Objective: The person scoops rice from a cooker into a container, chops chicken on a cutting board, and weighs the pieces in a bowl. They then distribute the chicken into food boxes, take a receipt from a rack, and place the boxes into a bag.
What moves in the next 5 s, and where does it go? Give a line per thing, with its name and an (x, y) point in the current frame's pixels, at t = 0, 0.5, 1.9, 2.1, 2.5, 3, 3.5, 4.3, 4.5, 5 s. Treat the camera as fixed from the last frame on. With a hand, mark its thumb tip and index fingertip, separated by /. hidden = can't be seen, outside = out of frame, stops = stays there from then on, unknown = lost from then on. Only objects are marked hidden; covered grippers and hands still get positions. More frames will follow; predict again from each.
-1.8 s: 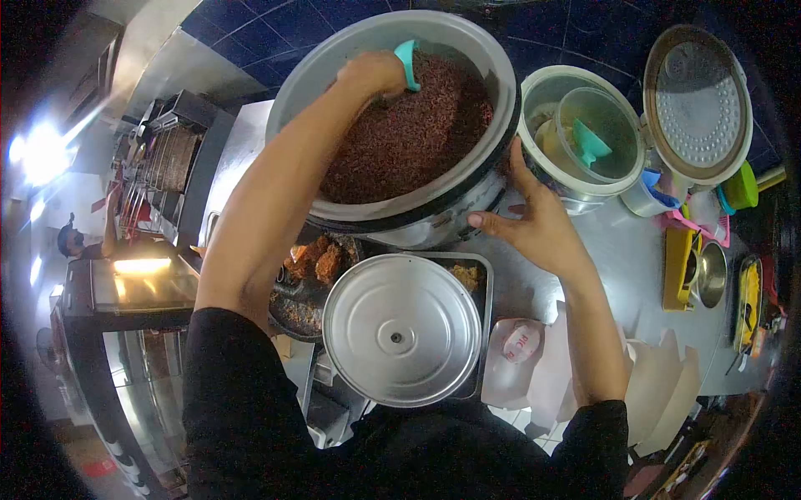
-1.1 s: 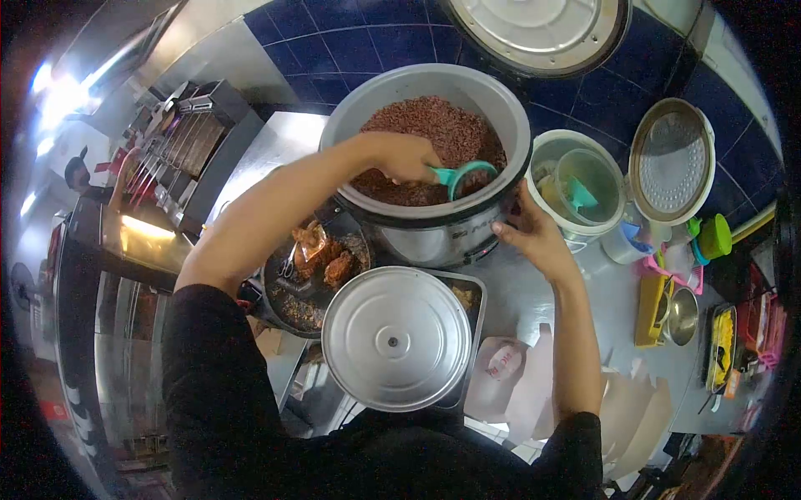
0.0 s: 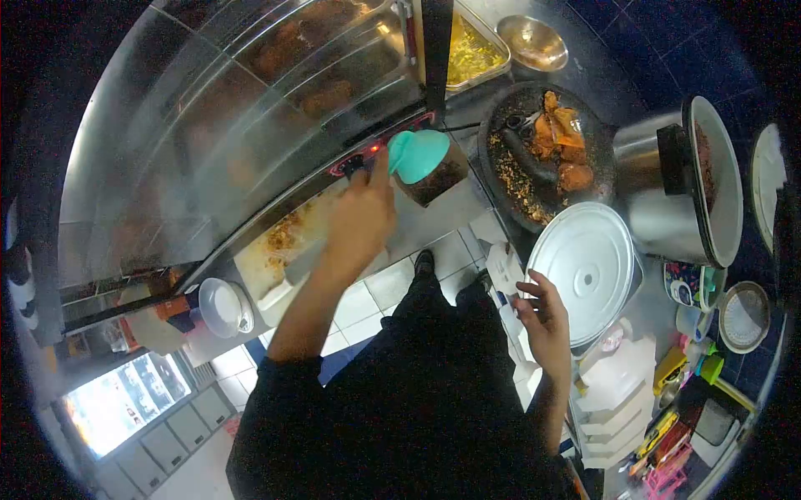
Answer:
teal plastic rice scoop: (418, 155) (434, 166) (508, 225) (518, 225) (552, 207) (486, 161) outside (489, 150) (529, 103) (595, 197)
round aluminium lid: (581, 272) (581, 272) (581, 272) (580, 276) (578, 273) (580, 246) (577, 36) (532, 2) stops
left hand: (390, 182)/(379, 146) (407, 173)/(403, 166) (502, 265)/(507, 258) (526, 261)/(522, 253) (544, 237)/(540, 224) (515, 210)/(516, 202) (552, 2)/outside (509, 166)/(504, 152) (554, 139)/(551, 139) (605, 235)/(598, 231)
right hand: (520, 300)/(531, 270) (536, 313)/(547, 287) (588, 356)/(588, 354) (604, 341)/(601, 344) (593, 334)/(590, 335) (611, 324)/(609, 322) (618, 90)/(616, 91) (637, 13)/(641, 14) (627, 160)/(631, 136) unknown

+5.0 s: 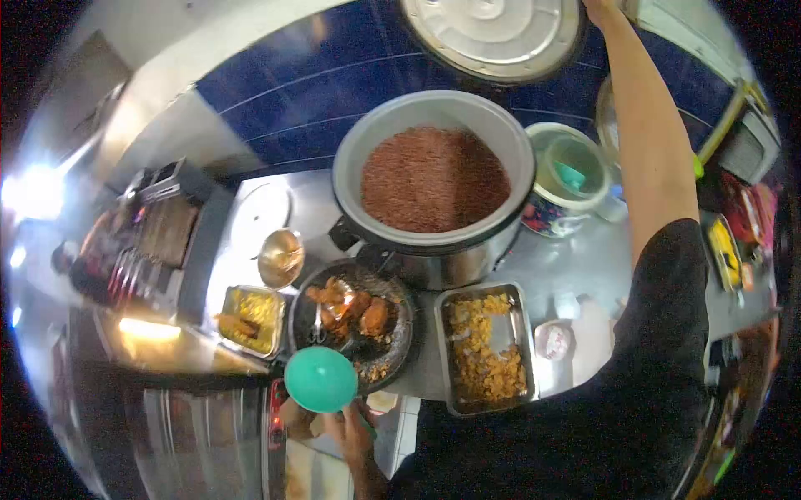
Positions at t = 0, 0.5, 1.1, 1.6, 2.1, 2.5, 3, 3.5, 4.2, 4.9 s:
teal plastic rice scoop: (322, 380) (308, 428) (453, 122) (425, 141) stops
rice cooker lid: (493, 27) (434, 126) (445, 158) stops
left hand: (342, 397)/(346, 393) (339, 442)/(345, 437) (444, 147)/(428, 140) (435, 376)/(463, 349) outside/(325, 486) outside outside outside outside outside
right hand: outside (464, 197)/(469, 140) (584, 373)/(599, 338) (441, 452)/(427, 428) outside (317, 493)/(332, 497) (325, 499)/(331, 497) outside outside (400, 484)/(388, 466)

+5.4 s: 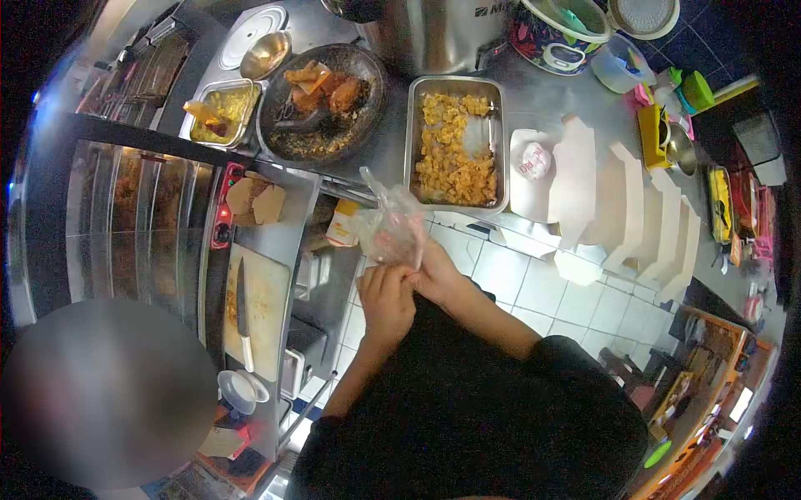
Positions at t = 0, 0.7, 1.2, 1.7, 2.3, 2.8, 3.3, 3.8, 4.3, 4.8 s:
white-handled kitchen knife: (242, 312) (242, 312) (242, 312) (242, 312) (239, 315) (244, 304) (244, 310) (249, 303) (248, 311) (236, 328)
left hand: (410, 275)/(407, 271) (427, 267)/(427, 261) (352, 318)/(356, 316) (278, 337)/(271, 333) (249, 349)/(237, 345) (253, 345)/(234, 330) (250, 354)/(234, 330) (254, 344)/(238, 321) (251, 354)/(239, 328) (250, 369)/(232, 351)
right hand: (419, 212)/(385, 216) (436, 144)/(436, 121) (443, 102)/(445, 92) (462, 107)/(464, 94) (259, 304)/(246, 286) (261, 290)/(259, 280) (256, 291)/(256, 283) (257, 294)/(259, 289) (256, 295)/(260, 289) (238, 303)/(236, 287)

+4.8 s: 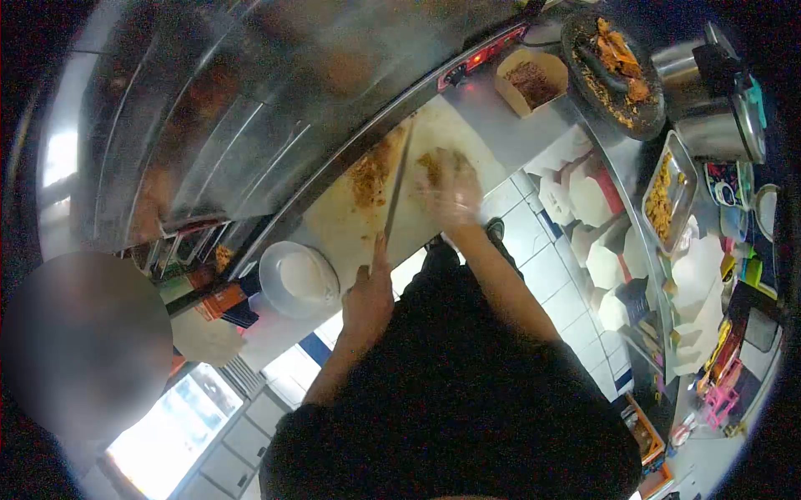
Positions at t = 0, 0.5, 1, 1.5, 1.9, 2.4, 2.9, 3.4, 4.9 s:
portion of fried chicken: (432, 166) (378, 210) (333, 251) (297, 284) stops
left hand: (387, 270)/(382, 233) (392, 255)/(387, 225) (406, 258)/(391, 244) (389, 323)/(384, 311) (456, 308)/(448, 279) (433, 341)/(428, 331) (469, 384)/(463, 378) (455, 375)/(450, 368) (269, 330)/(277, 324)
right hand: (430, 171)/(442, 149) (479, 107)/(486, 106) (386, 203)/(390, 196) (288, 259)/(289, 250) (659, 184)/(656, 179) (662, 166)/(662, 155) (655, 141)/(654, 127) (684, 146)/(679, 140) (300, 368)/(293, 329)

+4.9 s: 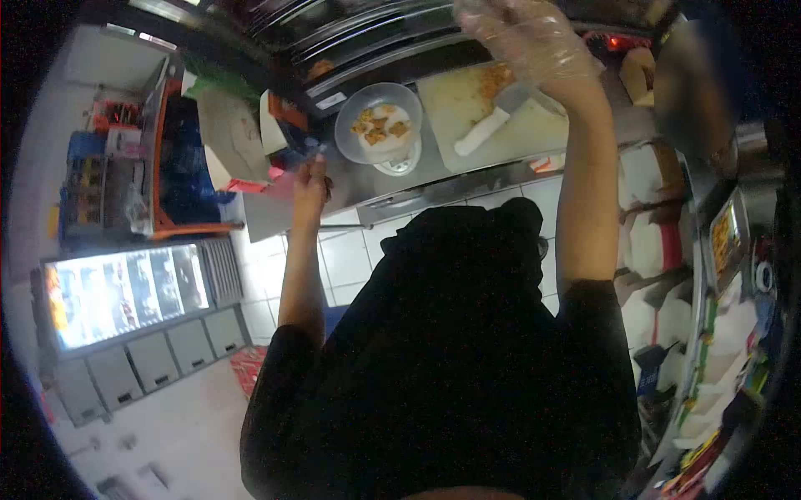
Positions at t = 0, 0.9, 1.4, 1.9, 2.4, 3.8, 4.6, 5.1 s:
translucent plastic bowl: (378, 124) (602, 90) (659, 45) (674, 29) (567, 128) (577, 105) (569, 102) (569, 102)
portion of fried chicken: (378, 127) (569, 93) (654, 72) (649, 78) stops
left hand: (320, 155)/(328, 163) (572, 81)/(568, 72) (659, 37)/(662, 14) (679, 29)/(681, 5) (571, 135)/(555, 136) (525, 113)/(506, 95) (456, 291)/(447, 289) (476, 271)/(467, 271)
right hand: (478, 9)/(475, 4) (680, 130)/(675, 128) (700, 75)/(692, 68) (673, 72)/(662, 63) (714, 111)/(708, 107) (613, 151)/(611, 143) (721, 214)/(721, 211) (747, 223)/(743, 218)

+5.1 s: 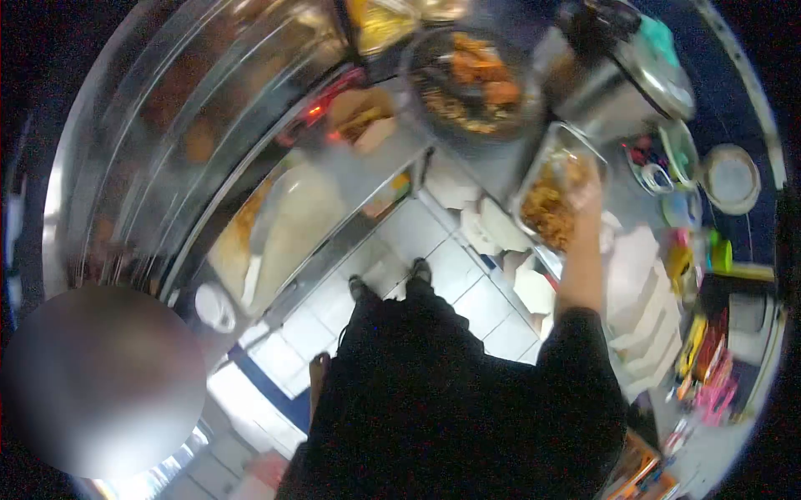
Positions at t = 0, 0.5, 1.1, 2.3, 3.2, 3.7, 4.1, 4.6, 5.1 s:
translucent plastic bowl: (304, 203) (306, 205) (210, 297) stops
handful of fried chicken pieces: (574, 171) (420, 178) (310, 239) (196, 303) (194, 311) (188, 314) (191, 307) (191, 312) (191, 317)
left hand: (329, 352)/(327, 352) (287, 264)/(272, 259) (200, 326)/(197, 323) (322, 391)/(329, 391) (307, 390)/(312, 388) (330, 395)/(333, 393) (312, 387)/(316, 385) (322, 390)/(326, 389) (312, 384)/(318, 381)
right hand: (586, 157)/(579, 154) (422, 149)/(409, 144) (304, 217)/(303, 217) (191, 308)/(192, 297) (189, 304)/(194, 295) (192, 312)/(194, 303) (193, 316)/(196, 301) (197, 312)/(196, 306) (198, 308)/(198, 304)

